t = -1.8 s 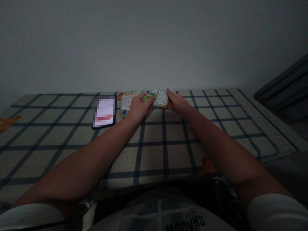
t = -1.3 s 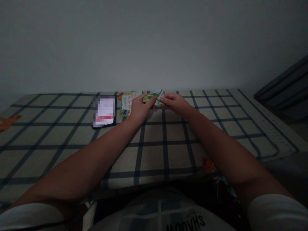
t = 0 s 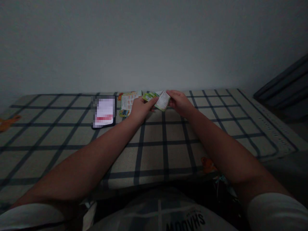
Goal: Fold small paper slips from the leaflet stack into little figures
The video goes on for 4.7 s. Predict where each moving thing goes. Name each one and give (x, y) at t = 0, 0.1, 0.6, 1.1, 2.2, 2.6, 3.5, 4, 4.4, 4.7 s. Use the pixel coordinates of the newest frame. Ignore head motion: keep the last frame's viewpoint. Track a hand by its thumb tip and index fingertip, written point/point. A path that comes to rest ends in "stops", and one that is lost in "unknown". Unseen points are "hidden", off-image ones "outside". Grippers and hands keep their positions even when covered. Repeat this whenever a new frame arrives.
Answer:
green and white folded paper slip: (158, 99) (158, 100) (156, 100) (157, 99) (155, 95) (159, 95) (161, 97) (161, 97) (161, 103) (161, 106)
left hand: (159, 98)/(156, 101) (159, 98)/(155, 102) (156, 93)/(156, 99) (157, 96)/(154, 105) (157, 97)/(156, 94) (158, 94)/(160, 97) (161, 98)/(161, 99) (162, 98)/(161, 101) stops
right hand: (165, 87)/(165, 95) (166, 87)/(163, 94) (161, 98)/(164, 98) (160, 97)/(163, 94) (160, 103)/(162, 101) (161, 96)/(165, 100) (165, 90)/(164, 92) (165, 89)/(165, 93) (161, 96)/(163, 98) (160, 99)/(161, 101)

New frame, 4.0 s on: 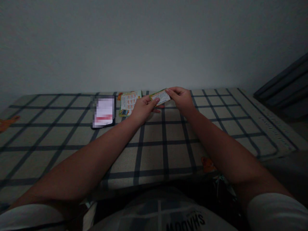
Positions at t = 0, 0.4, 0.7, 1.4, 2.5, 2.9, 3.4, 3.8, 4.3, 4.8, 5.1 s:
green and white folded paper slip: (160, 97) (161, 103) (161, 105) (157, 99) (156, 98) (154, 97) (154, 97) (153, 96) (159, 103) (158, 102) (157, 98)
left hand: (162, 97)/(161, 101) (160, 101)/(159, 102) (160, 101)/(160, 103) (155, 93)/(157, 94) (153, 92)/(154, 93) (150, 91)/(152, 93) (149, 91)/(152, 94) (149, 90)/(152, 94) (157, 98)/(160, 99) (157, 94)/(157, 97) (161, 99)/(160, 104)
right hand: (164, 89)/(165, 92) (161, 95)/(163, 98) (160, 99)/(161, 101) (161, 96)/(160, 95) (157, 97)/(160, 99) (155, 101)/(155, 100) (155, 101)/(156, 101) (155, 103)/(157, 103) (160, 97)/(161, 98) stops

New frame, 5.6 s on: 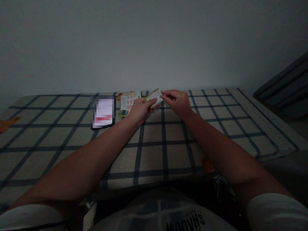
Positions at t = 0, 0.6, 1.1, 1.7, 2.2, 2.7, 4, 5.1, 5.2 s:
left hand: (159, 99)/(159, 100) (159, 99)/(154, 108) (158, 98)/(156, 101) (162, 99)/(161, 101) (159, 100)/(157, 98) stops
right hand: (161, 97)/(160, 95) (160, 96)/(162, 93) (159, 99)/(161, 91) (163, 95)/(163, 96) (159, 98)/(159, 99) (160, 98)/(159, 99) (161, 98)/(161, 97) (158, 101)/(158, 102) (159, 100)/(160, 102)

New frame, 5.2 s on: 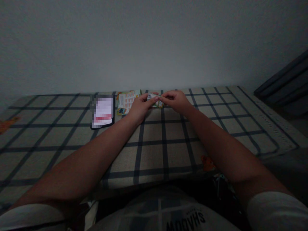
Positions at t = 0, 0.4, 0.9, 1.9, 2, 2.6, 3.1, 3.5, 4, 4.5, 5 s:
left hand: (159, 98)/(158, 95) (154, 93)/(155, 93) (154, 93)/(155, 93) (152, 92)/(154, 92) (154, 94)/(155, 93) (158, 95)/(156, 101) (158, 96)/(157, 102) (156, 94)/(156, 96) (160, 100)/(158, 102) stops

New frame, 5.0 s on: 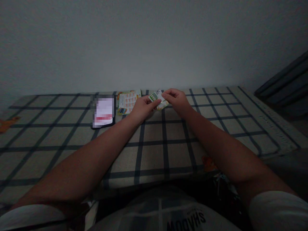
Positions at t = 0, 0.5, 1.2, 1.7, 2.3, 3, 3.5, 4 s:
green and white folded paper slip: (159, 99) (161, 94) (161, 93) (157, 96) (162, 95) (160, 99) stops
left hand: (162, 100)/(160, 103) (162, 100)/(159, 107) (156, 98)/(153, 94) (157, 97)/(155, 106) (158, 97)/(156, 102) (156, 97)/(156, 101) (157, 95)/(157, 99) (156, 95)/(157, 95)
right hand: (161, 95)/(164, 97) (163, 90)/(166, 93) (164, 90)/(166, 94) (156, 103)/(157, 101) (160, 96)/(162, 99) (161, 99)/(157, 94) (164, 100)/(157, 101) (158, 98)/(159, 97)

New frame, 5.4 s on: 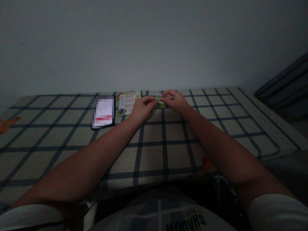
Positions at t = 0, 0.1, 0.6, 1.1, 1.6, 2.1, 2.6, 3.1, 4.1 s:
green and white folded paper slip: (160, 100) (160, 99) (161, 103) (160, 105) (157, 101) (156, 100) (157, 105) (155, 103) (158, 104)
left hand: (159, 102)/(158, 102) (158, 100)/(158, 101) (158, 100)/(160, 103) (158, 102)/(159, 107) (155, 97)/(153, 101) (153, 96)/(152, 101) (156, 97)/(155, 100) (152, 94)/(152, 97) (157, 97)/(153, 105)
right hand: (158, 99)/(162, 98) (158, 98)/(163, 97) (160, 93)/(162, 95) (160, 96)/(164, 99) (157, 100)/(159, 102) (156, 101)/(157, 102) (156, 104)/(159, 107) (157, 103)/(158, 107) (158, 100)/(160, 103)

